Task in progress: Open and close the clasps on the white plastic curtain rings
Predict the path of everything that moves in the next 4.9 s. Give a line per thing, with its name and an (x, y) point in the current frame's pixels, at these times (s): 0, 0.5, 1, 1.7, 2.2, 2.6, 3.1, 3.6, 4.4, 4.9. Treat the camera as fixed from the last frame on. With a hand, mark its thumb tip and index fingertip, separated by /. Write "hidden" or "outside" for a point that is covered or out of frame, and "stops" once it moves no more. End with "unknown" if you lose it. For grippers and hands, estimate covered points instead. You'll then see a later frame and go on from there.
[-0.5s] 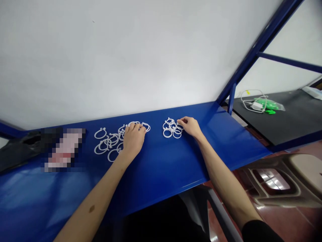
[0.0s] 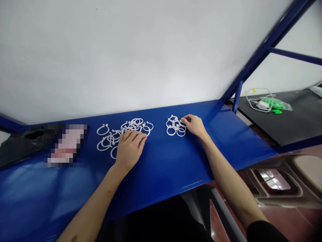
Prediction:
white plastic curtain ring: (145, 132) (154, 136) (154, 139) (174, 123) (182, 122) hidden hidden hidden hidden hidden
white plastic curtain ring: (148, 126) (148, 126) (148, 126) (148, 126) (148, 137) (150, 137) (153, 133) (151, 141) (181, 119) (182, 120)
left hand: (145, 137)/(147, 136) (153, 142)/(157, 140) (150, 137)/(151, 138) (153, 138)/(152, 129) (150, 141)/(150, 142) (152, 140)/(153, 142) (151, 137)/(151, 133) (150, 139)/(151, 143) (134, 132)/(135, 131) (131, 128)/(130, 129)
right hand: (182, 119)/(182, 120) (162, 131)/(161, 126) (156, 138)/(157, 137) (171, 121)/(170, 121) (182, 118)/(181, 120) (178, 116)/(178, 112) (159, 132)/(157, 128) (157, 139)/(154, 140) (183, 116)/(182, 116) (183, 115)/(182, 116)

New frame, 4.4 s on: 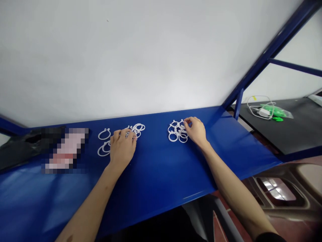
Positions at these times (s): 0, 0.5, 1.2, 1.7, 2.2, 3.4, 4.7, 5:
white plastic curtain ring: hidden (139, 136) (156, 141) (154, 145) (155, 148) hidden hidden hidden
white plastic curtain ring: hidden hidden hidden hidden hidden (144, 145) (157, 144) (156, 141)
left hand: (136, 137)/(136, 136) (133, 133)/(132, 134) (156, 150)/(159, 150) (150, 142)/(151, 144) (150, 145)/(151, 149) (136, 133)/(140, 136) (135, 135)/(136, 133) (150, 142)/(151, 143)
right hand: (185, 122)/(184, 122) (185, 121)/(184, 122) (156, 141)/(155, 138) (156, 144)/(154, 143) (157, 147)/(152, 148) (155, 147)/(154, 139) (159, 143)/(153, 136) (159, 139)/(156, 135)

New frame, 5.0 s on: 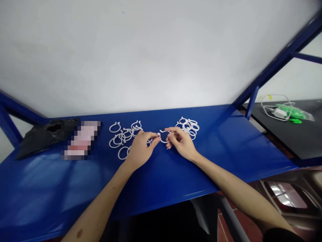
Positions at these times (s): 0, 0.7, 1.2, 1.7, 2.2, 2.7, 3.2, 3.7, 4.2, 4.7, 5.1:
white plastic curtain ring: (165, 136) (164, 140) (188, 123) (185, 125) hidden hidden hidden hidden hidden hidden hidden
white plastic curtain ring: hidden hidden (147, 137) (147, 137) (148, 139) (161, 137) (161, 142) (165, 138) (159, 140) stops
left hand: (159, 137)/(159, 138) (158, 138)/(159, 140) (147, 136)/(147, 132) (143, 134)/(143, 132) (145, 134)/(145, 134) (156, 136)/(155, 139) (158, 137)/(158, 144) (160, 137)/(162, 137) (157, 138)/(162, 137) (159, 135)/(158, 133) (159, 135)/(158, 134)
right hand: (168, 135)/(165, 131) (166, 137)/(163, 137) (186, 120)/(185, 117) (182, 121)/(180, 118) (166, 143)/(163, 140) (166, 137)/(166, 135) (166, 140)/(161, 138) (168, 135)/(166, 135) (161, 148)/(157, 150) (162, 146)/(159, 140) (165, 139)/(162, 136)

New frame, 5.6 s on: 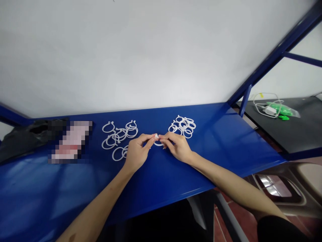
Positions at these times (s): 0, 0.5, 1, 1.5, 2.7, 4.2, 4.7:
white plastic curtain ring: (158, 141) (178, 123) (184, 122) hidden hidden hidden hidden
white plastic curtain ring: hidden (144, 146) (150, 142) (157, 140) (161, 144) hidden hidden
white plastic curtain ring: hidden hidden hidden hidden hidden (141, 128) (155, 136)
left hand: (157, 138)/(158, 137) (143, 141)/(151, 135) (146, 137)/(144, 140) (151, 138)/(149, 140) (157, 142)/(159, 145) (138, 126)/(137, 126) (152, 133)/(155, 134)
right hand: (163, 140)/(159, 141) (177, 121)/(174, 120) (182, 118)/(181, 116) (161, 139)/(159, 136) (163, 143)/(158, 146) (164, 133)/(163, 124) (162, 140)/(160, 136)

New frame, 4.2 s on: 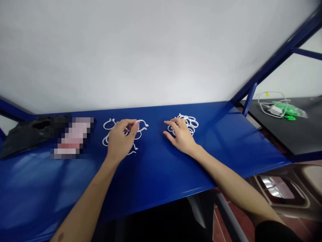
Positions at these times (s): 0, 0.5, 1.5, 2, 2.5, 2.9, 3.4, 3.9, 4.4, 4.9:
white plastic curtain ring: (141, 126) (155, 134) (154, 138) (182, 122) (181, 121) hidden hidden hidden hidden hidden
white plastic curtain ring: hidden hidden (134, 133) (134, 133) (137, 134) (156, 134) (154, 137) (154, 140) (170, 121) (177, 119)
left hand: (138, 123)/(138, 123) (152, 130)/(155, 132) (157, 142)/(160, 133) (142, 133)/(139, 129) (140, 134)/(142, 133) (155, 139)/(155, 143) (158, 142)/(159, 131) (158, 144)/(159, 137) (143, 129)/(138, 121) (141, 131)/(137, 124)
right hand: (165, 131)/(164, 122) (162, 138)/(160, 134) (162, 143)/(157, 143) (181, 119)/(179, 117) (178, 120)/(176, 117) (163, 137)/(158, 128) (163, 138)/(159, 137) (163, 138)/(159, 139) (175, 121)/(172, 121) (180, 117)/(179, 117)

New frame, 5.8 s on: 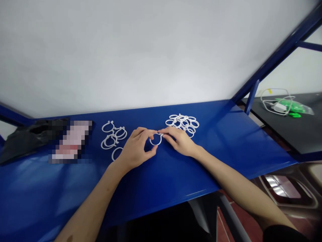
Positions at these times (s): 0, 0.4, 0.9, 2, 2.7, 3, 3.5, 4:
white plastic curtain ring: (155, 139) (155, 140) (156, 141) (185, 117) hidden hidden hidden hidden
left hand: (154, 144)/(156, 136) (158, 145)/(159, 135) (159, 146)/(158, 129) (127, 133)/(127, 128) (155, 142)/(159, 134) (155, 144)/(155, 131) (146, 143)/(151, 133) (155, 145)/(154, 138)
right hand: (165, 136)/(158, 133) (162, 139)/(159, 137) (163, 140)/(159, 139) (185, 116)/(184, 114) (163, 141)/(158, 138) (163, 140)/(159, 139) (163, 140)/(159, 137) (162, 144)/(156, 142)

